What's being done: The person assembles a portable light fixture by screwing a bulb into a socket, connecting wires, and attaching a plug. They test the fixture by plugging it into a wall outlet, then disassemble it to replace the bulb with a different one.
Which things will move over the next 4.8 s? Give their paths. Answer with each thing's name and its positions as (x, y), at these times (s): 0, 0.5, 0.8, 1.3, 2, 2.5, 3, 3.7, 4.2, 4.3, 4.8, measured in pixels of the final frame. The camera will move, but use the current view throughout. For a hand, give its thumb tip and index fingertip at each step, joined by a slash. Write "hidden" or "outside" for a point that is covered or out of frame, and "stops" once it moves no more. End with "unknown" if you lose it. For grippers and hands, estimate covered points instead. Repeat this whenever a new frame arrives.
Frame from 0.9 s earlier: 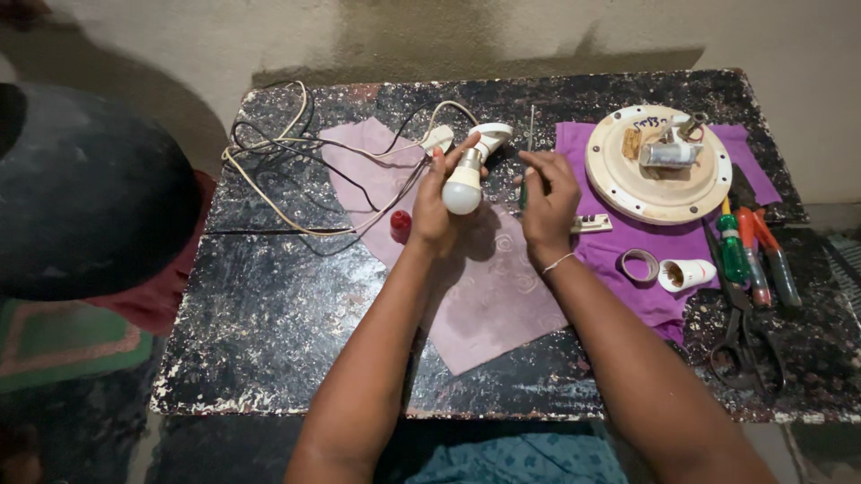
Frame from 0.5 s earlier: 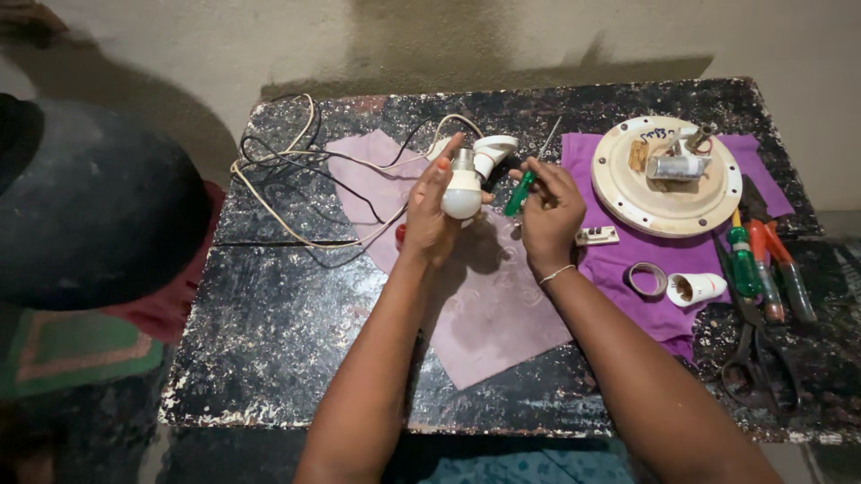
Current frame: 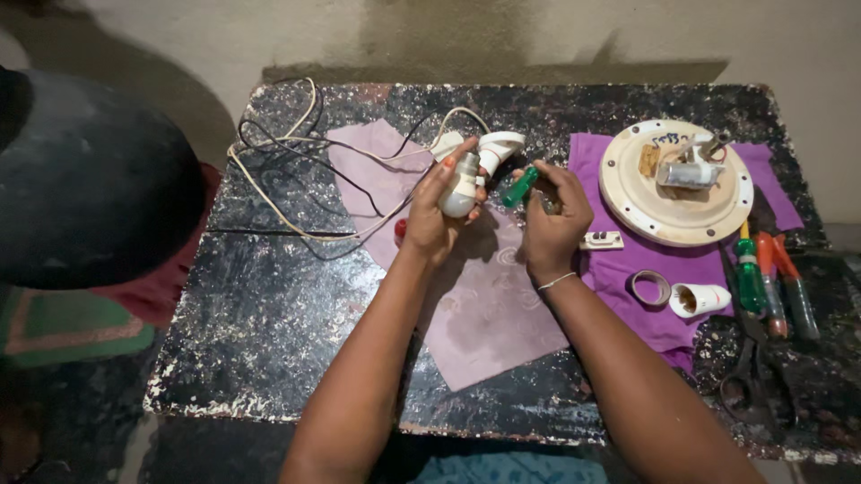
green-handled screwdriver: (527, 180) (543, 211) (510, 237) (510, 239) (512, 243) (546, 230) (545, 231) (533, 218) (503, 214) (530, 214) (532, 211)
left hand: (448, 162)/(471, 141) (461, 165)/(477, 140) (450, 161)/(474, 141) (449, 162)/(473, 145) (471, 172)/(476, 150) (477, 177)/(471, 147) (486, 194)/(483, 167) (475, 188)/(475, 168) (476, 184)/(468, 167) (473, 187)/(468, 169) (468, 191)/(475, 174)
right hand: (529, 184)/(538, 164) (533, 214)/(541, 197) (502, 240)/(506, 226) (500, 237)/(501, 227) (502, 243)/(501, 232) (523, 220)/(560, 199) (523, 221)/(525, 205) (513, 213)/(518, 198) (494, 216)/(496, 185) (512, 205)/(521, 192) (529, 215)/(569, 216)

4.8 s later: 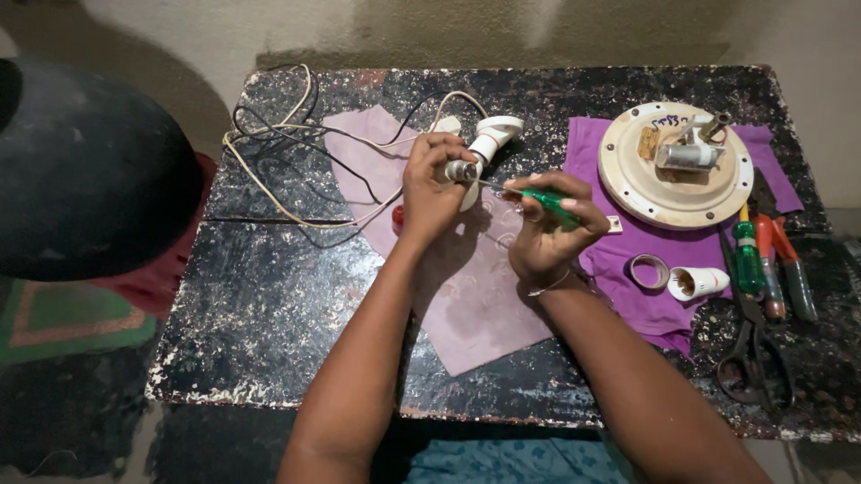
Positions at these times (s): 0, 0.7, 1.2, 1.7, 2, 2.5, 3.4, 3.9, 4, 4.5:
green-handled screwdriver: (527, 194) (535, 186) (548, 182) (539, 176) (538, 182) (534, 185) (531, 199) (530, 197) (526, 195) (521, 203)
left hand: (464, 176)/(471, 158) (455, 180)/(472, 161) (459, 181)/(475, 159) (459, 178)/(465, 152) (469, 172)/(459, 153) (460, 175)/(458, 154) (451, 154)/(467, 125) (440, 150)/(484, 153) (437, 149)/(483, 153) (431, 148)/(478, 152)
right hand: (524, 198)/(564, 198) (529, 188)/(569, 189) (549, 182)/(587, 178) (535, 182)/(578, 177) (536, 186)/(577, 183) (529, 190)/(568, 185) (534, 209)/(567, 210) (531, 205)/(564, 205) (528, 203)/(562, 203) (519, 209)/(557, 214)

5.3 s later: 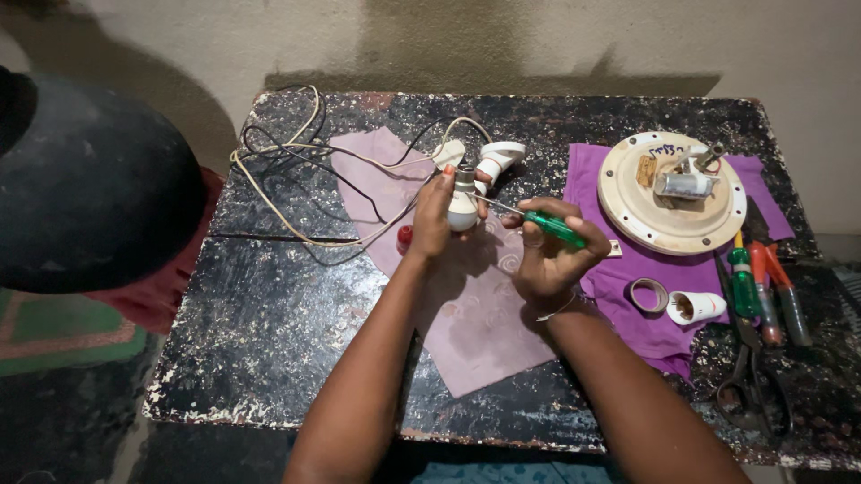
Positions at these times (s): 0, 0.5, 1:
green-handled screwdriver: (529, 216) (521, 221) (541, 198)
left hand: (442, 168)/(483, 180) (431, 170)/(478, 179) (432, 171)/(462, 155)
right hand: (527, 226)/(567, 218) (521, 229)/(556, 229) (543, 209)/(576, 205)

